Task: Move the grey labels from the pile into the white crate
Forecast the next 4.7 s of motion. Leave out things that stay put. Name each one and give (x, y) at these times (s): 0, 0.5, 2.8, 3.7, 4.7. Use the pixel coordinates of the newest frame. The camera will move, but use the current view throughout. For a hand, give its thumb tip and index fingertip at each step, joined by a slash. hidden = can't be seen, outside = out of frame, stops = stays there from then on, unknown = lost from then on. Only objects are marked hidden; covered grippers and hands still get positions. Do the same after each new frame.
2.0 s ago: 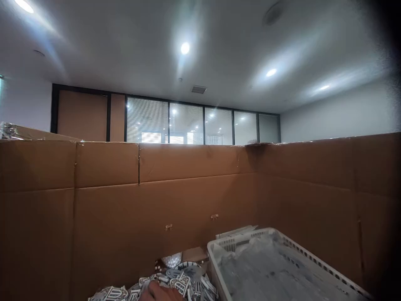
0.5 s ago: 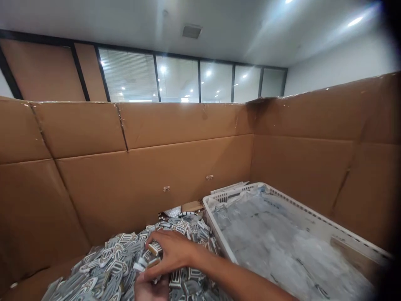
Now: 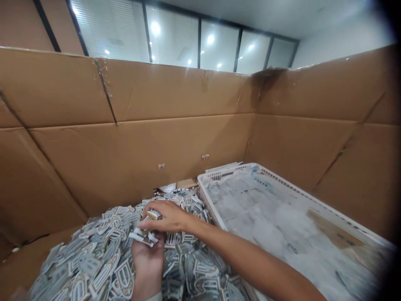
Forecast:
grey label: (154, 215) (163, 200) (211, 187) hidden hidden
right hand: (138, 226)/(144, 219) (153, 199)/(159, 205) (207, 186)/(209, 186) (163, 189)/(164, 187) (212, 172)/(212, 171)

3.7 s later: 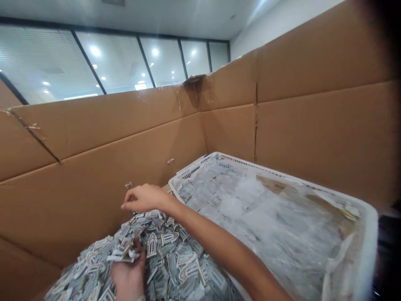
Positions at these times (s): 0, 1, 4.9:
left hand: (126, 247)/(122, 236) (132, 248)/(128, 242) (123, 245)/(118, 245)
right hand: (126, 208)/(130, 205) (178, 175)/(179, 173) (193, 183)/(196, 181)

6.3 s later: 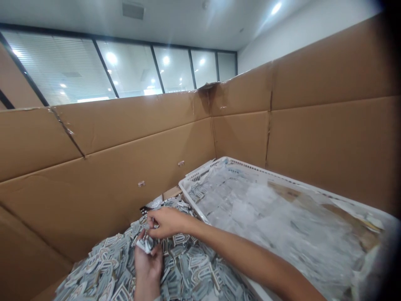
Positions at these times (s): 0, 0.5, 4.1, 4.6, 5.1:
grey label: (148, 226) (161, 202) hidden hidden hidden
grey label: hidden hidden (159, 217) (175, 187) (219, 176)
right hand: (149, 235)/(152, 226) (157, 206)/(160, 203) (157, 224)/(157, 217) (176, 191)/(175, 190) (216, 177)/(218, 177)

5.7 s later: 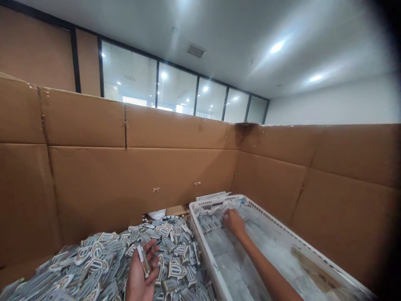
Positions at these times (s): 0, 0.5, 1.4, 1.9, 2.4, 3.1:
handful of grey labels: (143, 260) (152, 252) (202, 198) (229, 208) (226, 214) hidden
left hand: (144, 243)/(154, 241) (157, 240)/(158, 242) (152, 236)/(157, 236) (151, 239)/(154, 238) (149, 239)/(152, 238) (153, 239)/(155, 238)
right hand: (225, 216)/(224, 214) (152, 259)/(158, 246) (204, 199)/(202, 197) (229, 211)/(232, 211) (224, 216)/(227, 215) (221, 269)/(218, 267)

